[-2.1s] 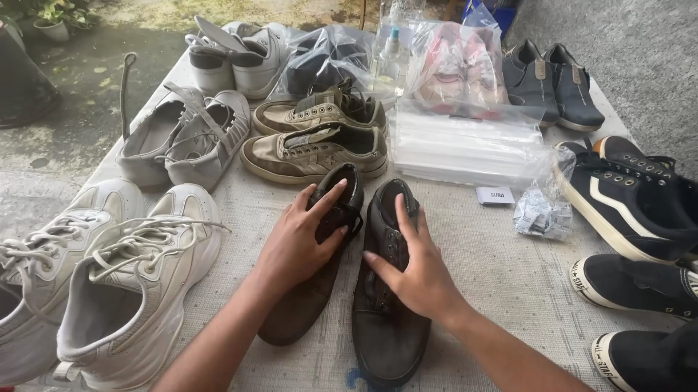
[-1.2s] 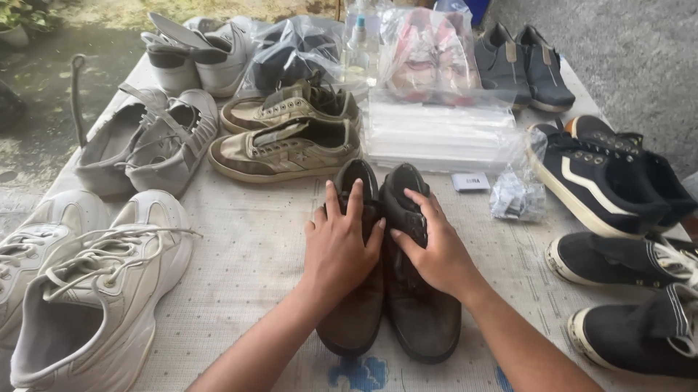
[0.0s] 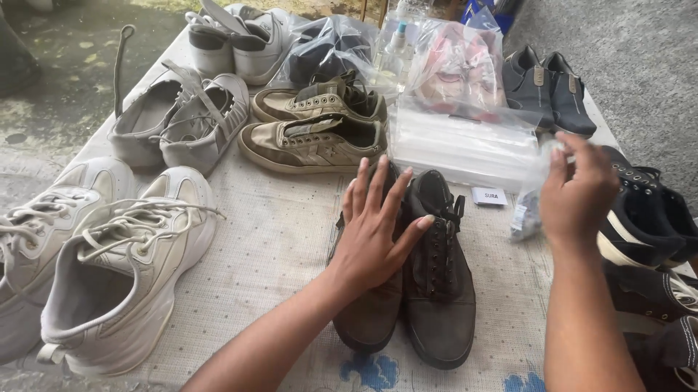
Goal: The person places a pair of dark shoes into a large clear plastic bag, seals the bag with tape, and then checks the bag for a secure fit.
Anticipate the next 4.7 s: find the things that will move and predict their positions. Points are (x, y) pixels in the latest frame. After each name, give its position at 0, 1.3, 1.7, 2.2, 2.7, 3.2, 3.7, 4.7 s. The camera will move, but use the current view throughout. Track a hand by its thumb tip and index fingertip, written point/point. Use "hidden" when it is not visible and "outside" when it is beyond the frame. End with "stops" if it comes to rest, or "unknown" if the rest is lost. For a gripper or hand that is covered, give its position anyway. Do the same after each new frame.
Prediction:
small clear bag of sachets: (532, 201) (443, 201) (427, 203) (420, 206) (412, 201) (427, 194) (532, 181) (584, 203)
left hand: (428, 224)/(410, 170) (423, 228)/(417, 199) (415, 220)/(415, 190) (393, 192)/(407, 172) (416, 209)/(408, 176) (437, 218)/(429, 168) (432, 217)/(428, 192) (415, 195)/(413, 183)
right hand: (561, 150)/(559, 135) (455, 198)/(491, 220) (464, 193)/(482, 214) (433, 189)/(438, 186) (437, 158)/(434, 164) (468, 163)/(470, 154) (574, 148)/(583, 143) (417, 186)/(416, 180)

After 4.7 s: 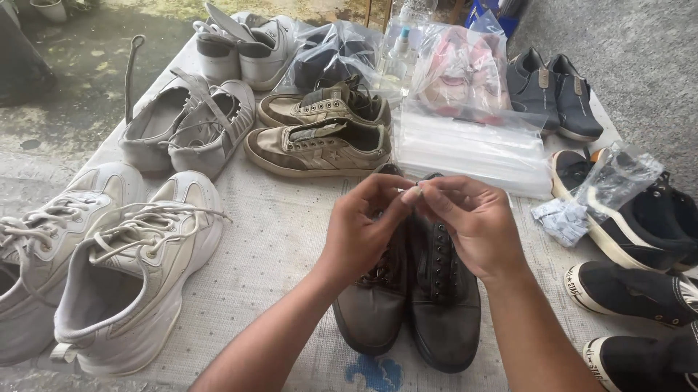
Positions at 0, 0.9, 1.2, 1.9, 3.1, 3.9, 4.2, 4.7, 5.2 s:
small white silica gel sachet: (418, 188) (423, 193) (435, 189) (421, 211) (428, 230) (423, 227) (426, 221) (432, 213) (428, 225)
left hand: (418, 196)/(416, 184) (385, 174)/(380, 164) (372, 170)/(380, 177) (414, 203)/(410, 209) (431, 242)/(430, 229) (421, 227)/(419, 223) (421, 229)/(414, 215) (412, 221)/(408, 201) (428, 235)/(424, 221)
right hand: (421, 186)/(419, 180) (423, 203)/(427, 187) (438, 197)/(439, 196) (438, 214)/(433, 211) (443, 219)/(428, 212) (434, 221)/(422, 219) (434, 231)/(438, 202) (454, 218)/(448, 207) (441, 223)/(437, 215)

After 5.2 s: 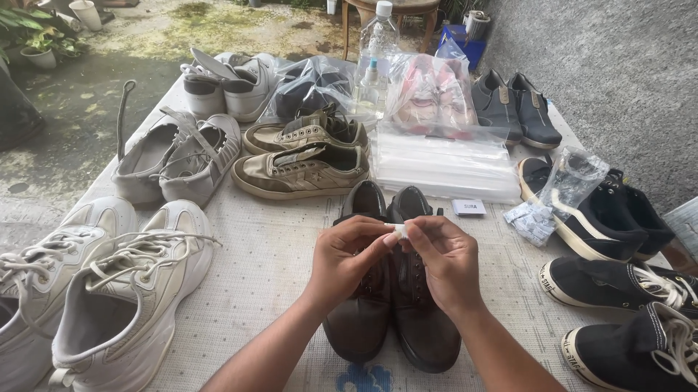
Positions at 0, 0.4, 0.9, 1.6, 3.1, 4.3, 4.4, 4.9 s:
small clear bag of sachets: (551, 204) (551, 204) (551, 204) (551, 204) (545, 209) (391, 216) (388, 217) (387, 210)
small white silica gel sachet: (398, 230) (399, 229) (401, 234) (441, 194) hidden hidden hidden hidden
left hand: (397, 239)/(394, 226) (392, 234)/(391, 227) (395, 232)/(395, 230) (368, 215)/(367, 215) (375, 219)/(371, 222) (390, 241)/(357, 193) (392, 243)/(357, 191) (385, 236)/(360, 207)
right hand: (410, 227)/(407, 221) (397, 232)/(394, 231) (416, 225)/(402, 225) (453, 193)/(446, 199) (552, 175)/(560, 188) (377, 231)/(429, 236) (386, 227)/(440, 228) (396, 209)/(441, 212)

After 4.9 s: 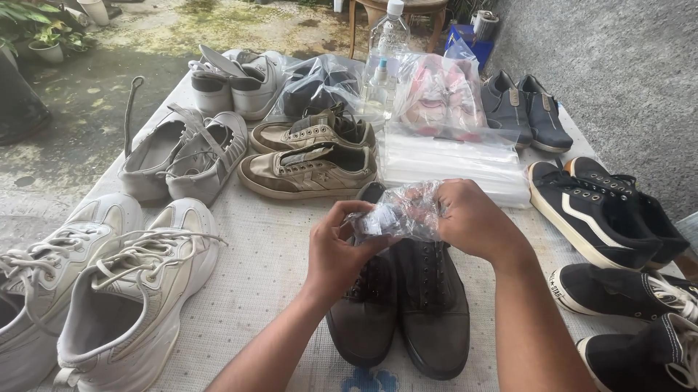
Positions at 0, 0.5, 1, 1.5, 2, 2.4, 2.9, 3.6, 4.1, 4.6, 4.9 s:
small clear bag of sachets: (400, 215) (404, 206) (389, 198) (542, 188) (566, 204) stops
small white silica gel sachet: hidden hidden (416, 225) (422, 212) (427, 201) (398, 226) stops
left hand: (395, 240)/(370, 210) (398, 242)/(372, 210) (395, 236)/(363, 209) (410, 247)/(404, 223) (384, 221)/(385, 218) (396, 228)/(394, 222) (397, 232)/(397, 225) (394, 230)/(393, 229) (401, 240)/(398, 227) (382, 225)/(379, 204) (390, 229)/(394, 226)
right hand: (408, 213)/(455, 217) (431, 201)/(436, 207) (429, 220)/(424, 219) (553, 182)/(552, 186) (440, 195)/(431, 205) (406, 223)/(400, 219) (411, 227)/(406, 222) (414, 225)/(406, 233) (410, 220)/(400, 238) (408, 226)/(402, 228) (419, 219)/(413, 223)

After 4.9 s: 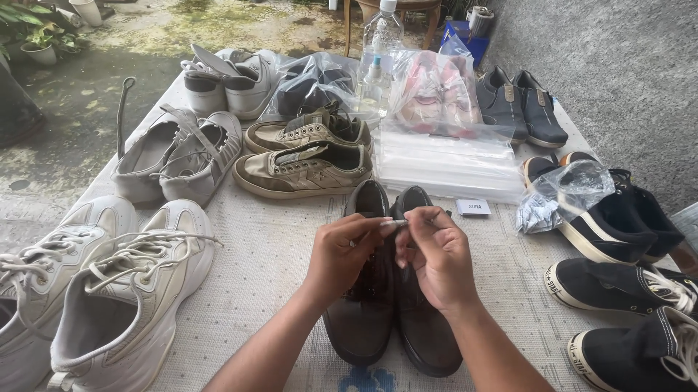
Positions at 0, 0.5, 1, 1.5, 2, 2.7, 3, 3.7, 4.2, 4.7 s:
small white silica gel sachet: (395, 222) (400, 223) (401, 229) (396, 222) (469, 179) (386, 225) (392, 216) (387, 216) (386, 220) (380, 200)
left hand: (386, 226)/(389, 223) (397, 236)/(382, 208) (387, 232)/(393, 227) (378, 218)/(386, 228) (354, 205)/(377, 229) (376, 216)/(380, 240) (381, 222)/(386, 227) (381, 223)/(376, 209) (375, 215)/(377, 220) (334, 194)/(347, 207)
right hand: (414, 216)/(408, 219) (401, 225)/(394, 226) (436, 211)/(401, 236) (412, 215)/(402, 225) (494, 161)/(478, 179) (393, 221)/(388, 220) (402, 217)/(398, 207) (401, 219)/(402, 202) (401, 220)/(395, 230) (382, 190)/(387, 197)

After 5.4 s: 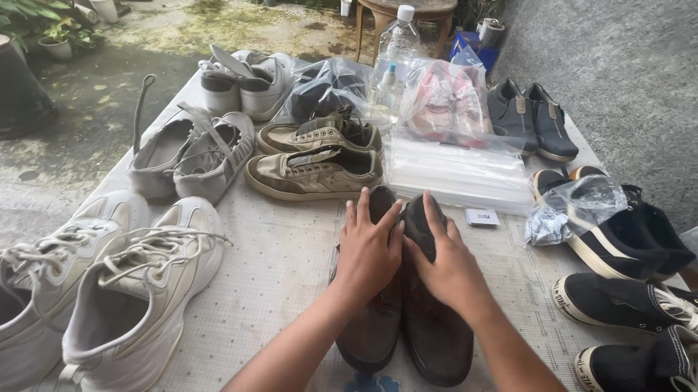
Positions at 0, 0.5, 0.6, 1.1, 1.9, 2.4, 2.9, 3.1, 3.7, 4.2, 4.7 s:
dark lace-up shoe: (371, 280) (374, 277) (378, 259) (376, 224) (372, 239) (367, 281) (366, 281) (366, 282) (367, 280) (369, 281) (366, 293)
dark lace-up shoe: (435, 289) (436, 285) (439, 265) (441, 231) (441, 227) (439, 263) (433, 282) (433, 282) (434, 282) (435, 282) (434, 297)
left hand: (401, 226)/(401, 206) (406, 230)/(385, 193) (416, 218)/(392, 175) (412, 206)/(351, 168) (412, 203)/(381, 190) (402, 234)/(369, 230) (406, 227)/(375, 231) (410, 231)/(377, 232) (392, 214)/(379, 238) (409, 225)/(381, 219) (406, 240)/(378, 213)
right hand: (404, 238)/(428, 193) (412, 244)/(448, 188) (420, 233)/(472, 180) (427, 214)/(493, 170) (434, 207)/(489, 171) (424, 222)/(462, 168) (410, 238)/(443, 193) (410, 239)/(442, 195) (433, 219)/(424, 235) (427, 213)/(431, 226) (417, 246)/(428, 209)

